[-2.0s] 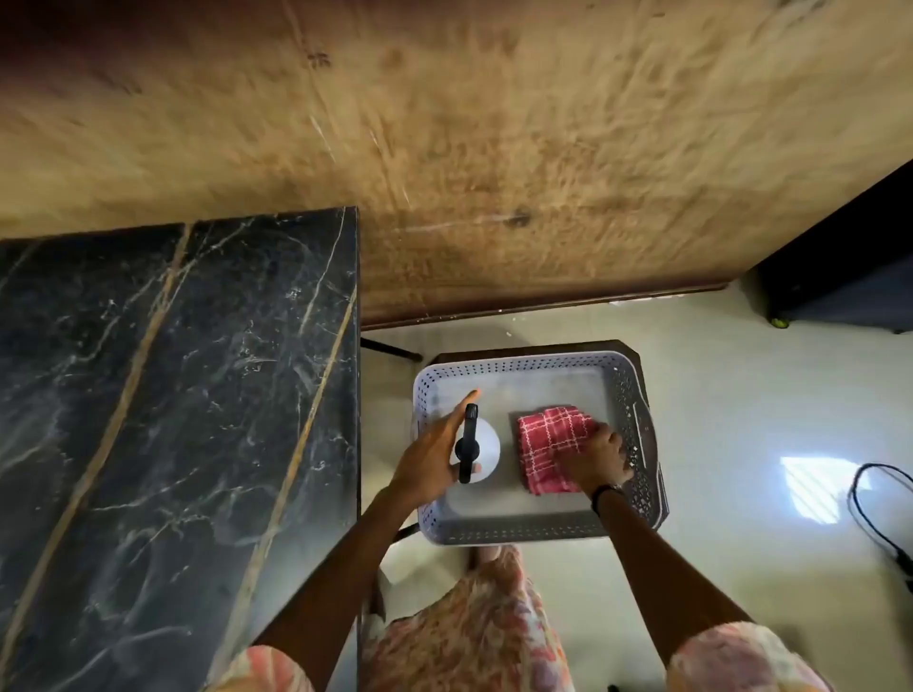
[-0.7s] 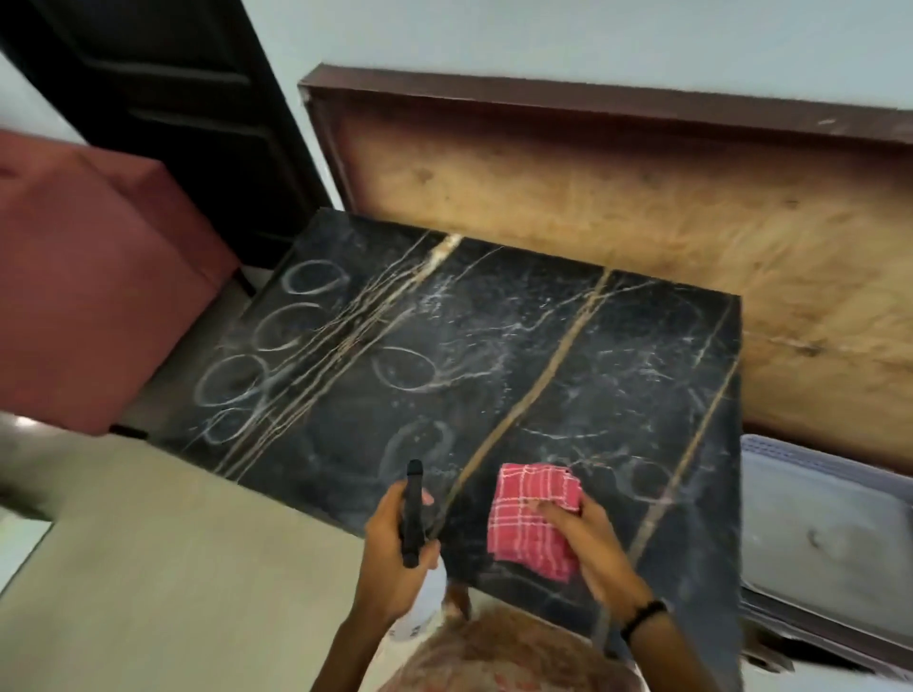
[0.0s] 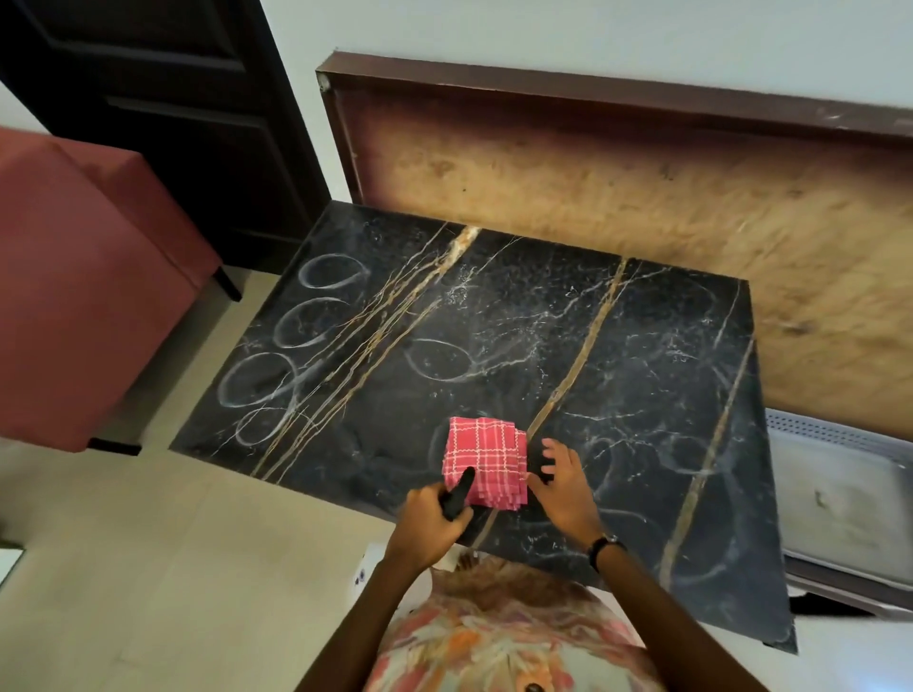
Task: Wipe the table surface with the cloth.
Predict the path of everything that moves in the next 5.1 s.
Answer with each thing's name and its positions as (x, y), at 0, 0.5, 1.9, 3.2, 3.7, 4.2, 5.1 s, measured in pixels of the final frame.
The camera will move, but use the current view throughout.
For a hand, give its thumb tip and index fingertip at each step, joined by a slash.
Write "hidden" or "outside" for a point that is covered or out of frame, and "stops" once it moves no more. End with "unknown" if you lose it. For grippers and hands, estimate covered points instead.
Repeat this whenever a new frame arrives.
white spray bottle with black nozzle: (407, 545) (404, 540) (378, 544) (308, 509) (104, 482) (73, 482) (69, 484)
red checked cloth: (486, 461) (486, 461) (486, 463) (472, 455) (260, 348) (219, 417) (230, 389)
left hand: (468, 505)/(457, 508) (482, 493)/(467, 491) (478, 506)/(452, 500) (360, 439)/(349, 465) (142, 406)/(144, 416) (114, 411)/(115, 416) (99, 413)/(104, 435)
right hand: (526, 476)/(542, 443) (522, 483)/(524, 461) (518, 496)/(516, 472) (480, 448)/(478, 436) (278, 368)/(288, 353) (231, 444)/(231, 417) (237, 429)/(233, 400)

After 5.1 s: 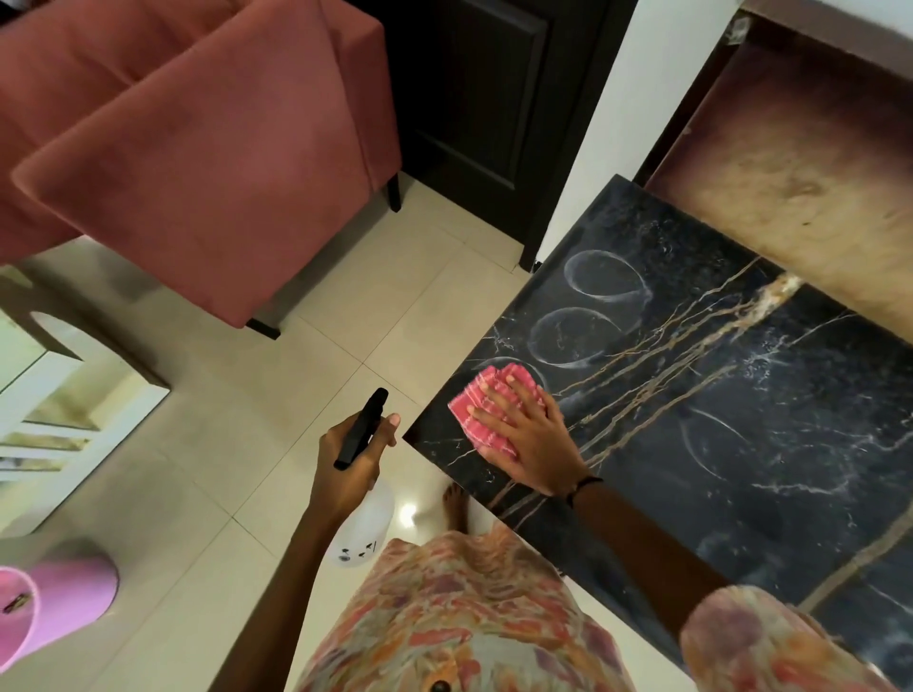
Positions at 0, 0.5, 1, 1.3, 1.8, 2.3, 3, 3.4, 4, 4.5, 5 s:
white spray bottle with black nozzle: (359, 497) (367, 489) (388, 474) (422, 437) (479, 392) (509, 380) (542, 343) (541, 352) (555, 297) (571, 290) (569, 288)
red checked cloth: (496, 408) (519, 447) (484, 442) (540, 385) (559, 393) (536, 363) (581, 331) (590, 263) (615, 228) (653, 216) (651, 228)
left hand: (392, 416)/(391, 442) (404, 409)/(402, 427) (426, 397)/(426, 421) (458, 369)/(459, 388) (510, 337)/(510, 352) (540, 335)/(549, 338) (580, 304)/(579, 311) (572, 321)/(565, 307) (576, 268)/(585, 256) (593, 263)/(604, 251) (590, 265)/(604, 250)
right hand: (485, 450)/(479, 408) (514, 494)/(500, 452) (483, 485)/(466, 448) (531, 427)/(524, 388) (551, 433)/(537, 398) (519, 403)/(507, 369) (567, 367)/(559, 334) (566, 283)/(564, 260) (586, 252)/(594, 223) (627, 234)/(636, 208) (631, 255)/(635, 226)

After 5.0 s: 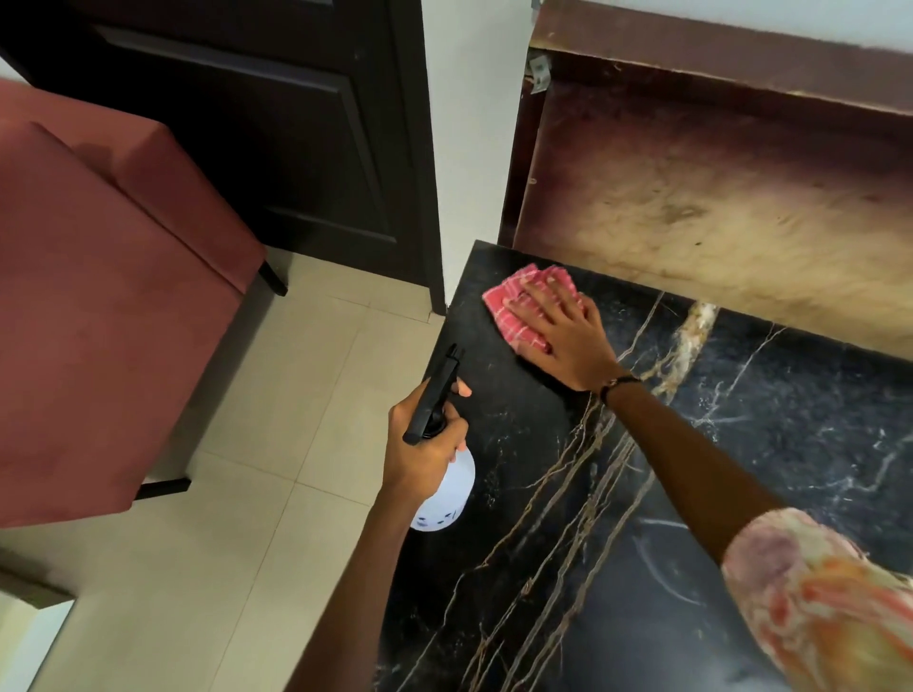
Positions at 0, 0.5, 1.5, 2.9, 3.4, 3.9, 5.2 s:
white spray bottle with black nozzle: (439, 462) (433, 466) (496, 474) (578, 545) (578, 582) (582, 629) outside
red checked cloth: (531, 304) (493, 293) (658, 298) (682, 373) (680, 399) (685, 406) (617, 500)
left hand: (459, 416)/(470, 394) (458, 421)/(468, 400) (528, 422)/(547, 407) (604, 483)/(632, 472) (603, 511)/(628, 500) (602, 548)/(628, 537) outside
right hand: (518, 345)/(514, 302) (475, 328)/(477, 288) (622, 311)/(631, 279) (653, 412)/(648, 369) (643, 435)/(638, 394) (652, 442)/(645, 397) (577, 544)/(573, 486)

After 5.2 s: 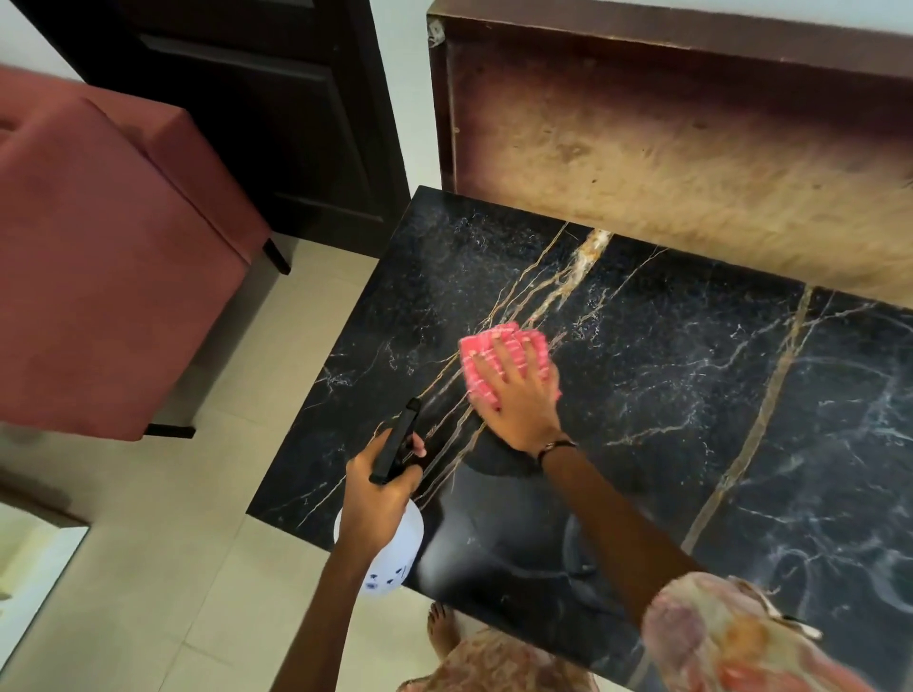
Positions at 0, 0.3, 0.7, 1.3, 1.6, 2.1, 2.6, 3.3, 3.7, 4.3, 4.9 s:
white spray bottle with black nozzle: (384, 521) (367, 559) (339, 601) (271, 665) (267, 681) outside (399, 684) (507, 665) (547, 665) (560, 610) (556, 506)
red checked cloth: (506, 365) (492, 479) (454, 439) (406, 486) (466, 560) (461, 582) (531, 556) (639, 648) (686, 545) (679, 475) (690, 416)
left hand: (418, 462)/(425, 449) (401, 500)/(411, 486) (381, 533)/(385, 523) (307, 597)/(315, 584) (307, 605)/(314, 597) (348, 627)/(358, 618) (441, 618)/(453, 607) (541, 600)/(560, 591) (579, 589)/(601, 584) (594, 551)/(615, 541) (589, 470)/(609, 460)
right hand: (471, 396)/(475, 359) (481, 528)/(468, 481) (425, 483)/(426, 440) (378, 532)/(380, 488) (457, 617)/(445, 564) (448, 638)/(438, 580) (507, 607)/(502, 552) outside/(608, 648) (659, 583)/(652, 531) (652, 506)/(641, 466) (654, 436)/(656, 397)

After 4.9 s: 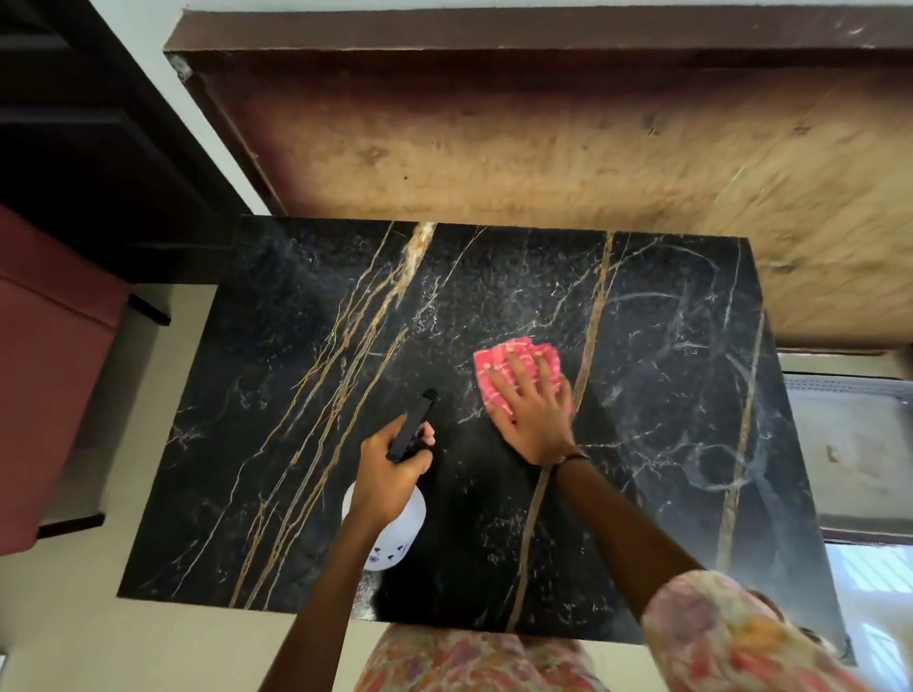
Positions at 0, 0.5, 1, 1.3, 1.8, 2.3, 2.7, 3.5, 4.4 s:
white spray bottle with black nozzle: (391, 499) (386, 453) (396, 392) (401, 369) (395, 348) (384, 334) (426, 342) (521, 350) (579, 356)
red checked cloth: (519, 378) (552, 354) (529, 353) (505, 268) (539, 249) (518, 293) (521, 252) (617, 291) (692, 242)
left hand: (420, 456)/(432, 443) (416, 414)/(426, 402) (425, 359)/(434, 347) (431, 336)/(439, 325) (422, 313)/(433, 302) (416, 300)/(426, 291) (454, 313)/(464, 301) (541, 320)/(554, 307) (598, 327)/(612, 315)
right hand: (491, 405)/(492, 368) (536, 383)/(534, 349) (523, 389)/(513, 354) (479, 292)/(484, 267) (516, 266)/(522, 242) (506, 323)/(502, 293) (502, 277)/(502, 249) (609, 322)/(597, 292) (662, 262)/(668, 234)

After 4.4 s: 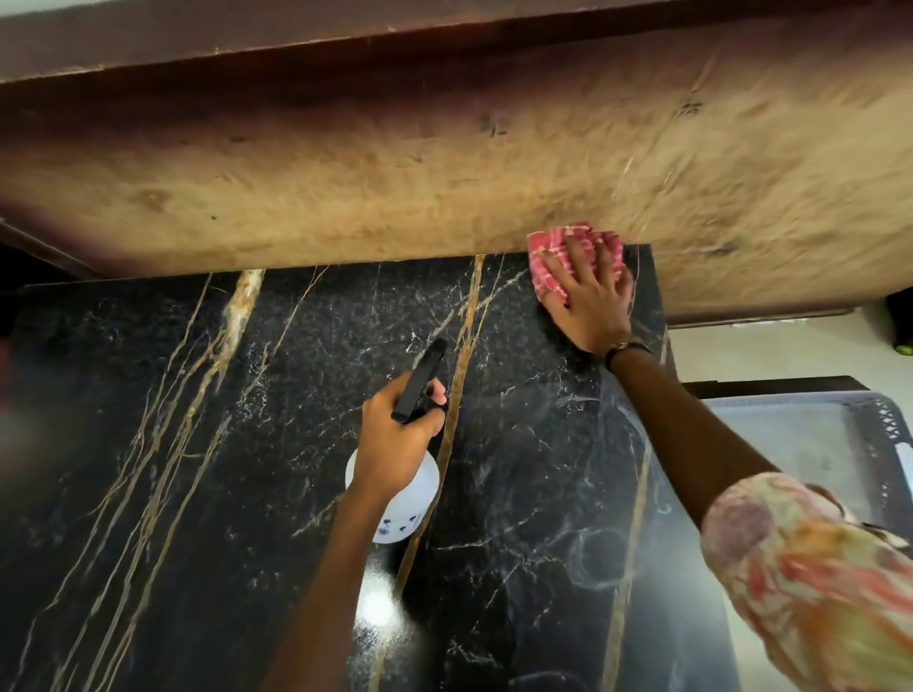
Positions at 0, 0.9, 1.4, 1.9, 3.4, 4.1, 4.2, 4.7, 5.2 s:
white spray bottle with black nozzle: (399, 465) (455, 522) (454, 599) (441, 652) outside outside outside outside outside
red checked cloth: (575, 263) (615, 389) (603, 432) (550, 407) (567, 563) (675, 590) (687, 550) outside (473, 668)
left hand: (430, 417)/(444, 400) (486, 467)/(502, 453) (482, 535)/(499, 521) (470, 579)/(484, 565) (469, 657)/(482, 648) outside/(510, 684) outside outside outside
right hand: (540, 292)/(548, 252) (606, 435)/(588, 391) (592, 476)/(578, 428) (530, 451)/(517, 405) (570, 619)/(539, 571) (668, 648)/(644, 587) (670, 594)/(659, 533) outside outside/(439, 676)

